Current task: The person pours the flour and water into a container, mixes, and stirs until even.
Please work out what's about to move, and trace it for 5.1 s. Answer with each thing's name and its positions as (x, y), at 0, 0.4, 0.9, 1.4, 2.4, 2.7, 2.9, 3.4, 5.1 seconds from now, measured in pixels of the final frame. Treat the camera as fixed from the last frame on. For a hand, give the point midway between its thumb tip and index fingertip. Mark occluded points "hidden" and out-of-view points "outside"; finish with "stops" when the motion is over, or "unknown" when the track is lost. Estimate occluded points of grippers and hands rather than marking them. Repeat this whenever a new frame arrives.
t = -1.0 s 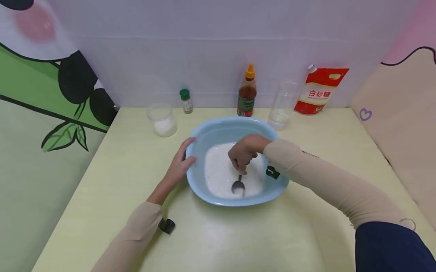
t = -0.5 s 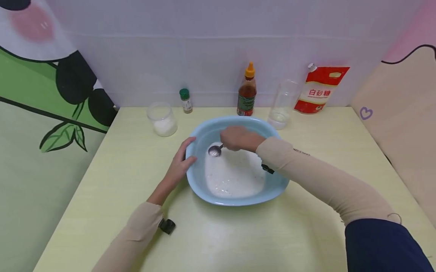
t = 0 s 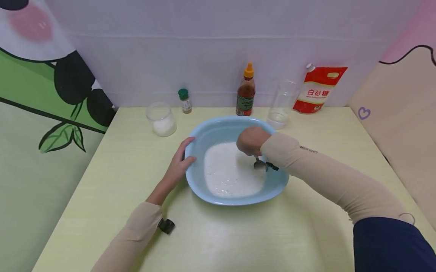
small metal spoon: (258, 160) (218, 176) (232, 141) (253, 173) (255, 171) (256, 171) (223, 179) (222, 141) (256, 164)
right hand: (245, 157) (219, 169) (230, 138) (247, 164) (245, 146) (244, 161) (225, 171) (222, 140) (244, 159)

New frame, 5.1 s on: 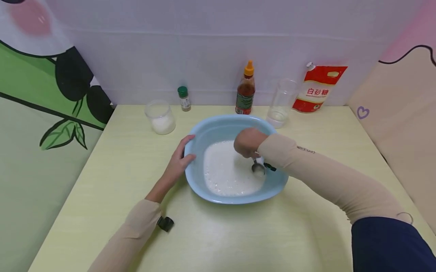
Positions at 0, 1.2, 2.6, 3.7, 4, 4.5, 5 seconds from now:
small metal spoon: (255, 162) hidden (244, 177) (255, 166) (227, 178) (220, 140) (254, 165)

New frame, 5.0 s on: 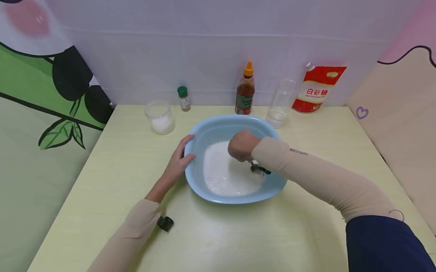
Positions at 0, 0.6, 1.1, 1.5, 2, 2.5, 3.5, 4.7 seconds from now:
small metal spoon: (253, 165) (214, 152) (215, 162) (216, 172) (228, 140) (249, 172) (259, 149) (262, 155)
right hand: (238, 161) (217, 150) unknown

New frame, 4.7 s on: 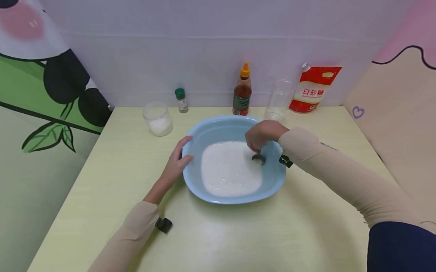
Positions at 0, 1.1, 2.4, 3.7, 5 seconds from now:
small metal spoon: (259, 156) (258, 151) (255, 147) hidden (231, 176)
right hand: (251, 151) (242, 143) (249, 145) unknown

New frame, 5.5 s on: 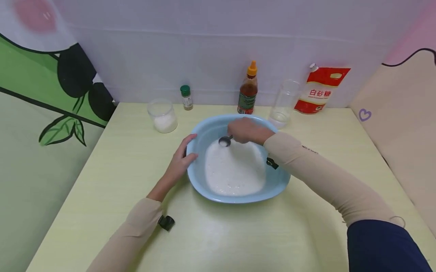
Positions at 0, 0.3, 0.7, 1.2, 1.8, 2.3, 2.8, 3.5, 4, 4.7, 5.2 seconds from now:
small metal spoon: (229, 139) (257, 144) (233, 174) (231, 138) (244, 175) (224, 143) (263, 157) (216, 163) (234, 138) (254, 177) (222, 170)
right hand: (228, 139) (249, 138) (229, 167) (229, 138) (239, 167) (223, 142) (253, 150) (214, 158) (232, 139) (248, 169) (219, 168)

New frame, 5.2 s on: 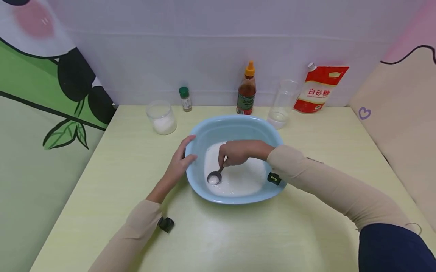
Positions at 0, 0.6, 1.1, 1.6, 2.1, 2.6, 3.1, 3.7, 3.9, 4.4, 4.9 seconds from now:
small metal spoon: (220, 171) (224, 145) (262, 159) (229, 174) (223, 160) (232, 161) (232, 153) (237, 149) (242, 146) (283, 132) (302, 155)
right hand: (217, 168) (222, 145) (253, 152) (227, 170) (221, 158) (229, 157) (231, 152) (232, 152) (236, 151) (275, 135) (294, 155)

